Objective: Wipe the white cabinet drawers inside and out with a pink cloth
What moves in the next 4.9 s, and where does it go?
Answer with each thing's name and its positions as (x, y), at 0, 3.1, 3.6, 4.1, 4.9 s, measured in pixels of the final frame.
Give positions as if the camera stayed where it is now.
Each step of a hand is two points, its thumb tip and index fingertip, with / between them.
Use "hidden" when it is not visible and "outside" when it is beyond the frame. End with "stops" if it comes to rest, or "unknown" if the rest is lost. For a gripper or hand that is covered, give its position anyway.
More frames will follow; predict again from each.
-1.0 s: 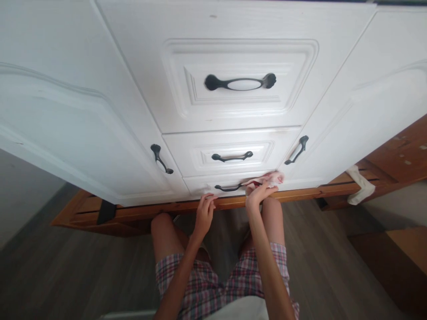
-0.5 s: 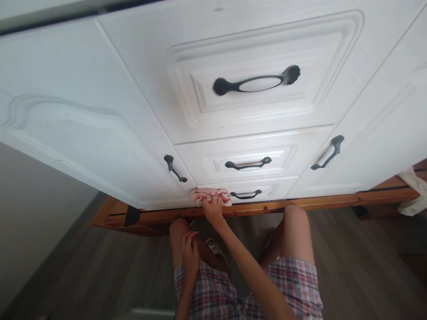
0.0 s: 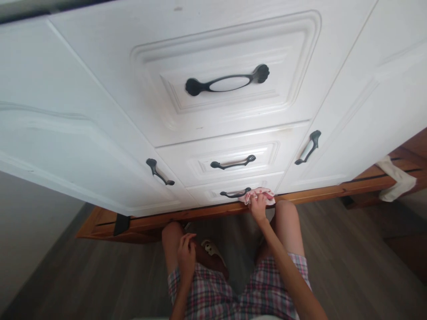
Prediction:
pink cloth: hidden (216, 168) (209, 165) (203, 162) (215, 231)
white drawer with black handle: (233, 158) (255, 235) (255, 237) (256, 238) (258, 243)
left hand: (191, 241)/(195, 236) (256, 292)/(268, 271) (256, 294)/(267, 273) (252, 294)/(267, 275) (245, 296)/(262, 277)

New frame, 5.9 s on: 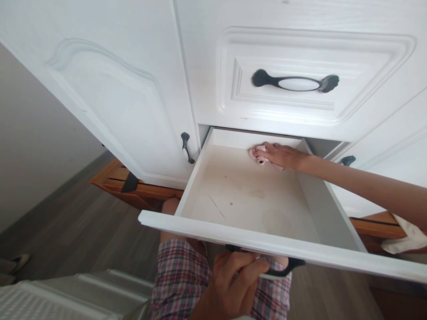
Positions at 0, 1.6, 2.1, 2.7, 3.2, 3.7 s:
pink cloth: (262, 156) (204, 203) (211, 175) (216, 145) (235, 138) (279, 149)
right hand: (262, 165)/(260, 158) (190, 208)/(196, 205) (205, 160)/(215, 156) (219, 145)/(212, 136) (231, 147)/(225, 145) (272, 150)/(268, 150)

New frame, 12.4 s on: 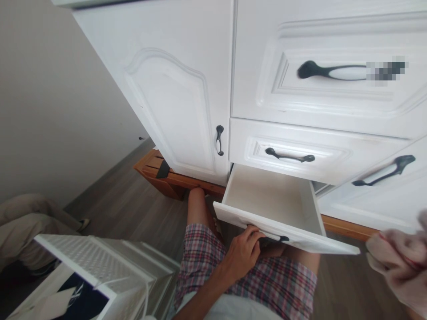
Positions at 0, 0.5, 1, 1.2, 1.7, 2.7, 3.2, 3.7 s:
pink cloth: hidden (261, 197) (242, 177) (244, 178) (244, 177) (240, 198) (244, 195) (259, 180)
white drawer with black handle: (270, 222) (265, 230) (265, 230) (265, 230) (264, 232) (266, 235) stops
left hand: (256, 246)/(266, 240) (252, 254)/(265, 247) (253, 258)/(264, 249) (253, 258)/(265, 249) (253, 259)/(265, 251) stops

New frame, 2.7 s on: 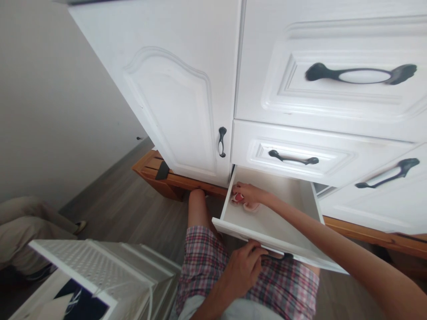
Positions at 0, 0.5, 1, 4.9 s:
pink cloth: (242, 198) (246, 195) (261, 180) (239, 178)
right hand: (242, 203)/(234, 197) (249, 202)/(241, 200) (262, 189)/(254, 180) (237, 181)/(236, 172)

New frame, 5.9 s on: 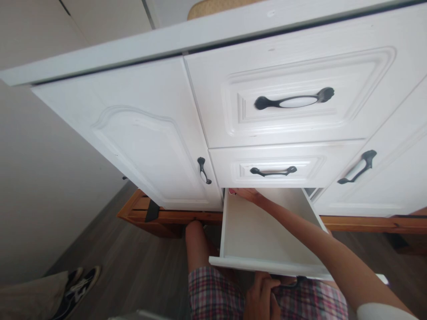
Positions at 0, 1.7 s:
left hand: (269, 303)/(280, 287) (271, 293)/(281, 285)

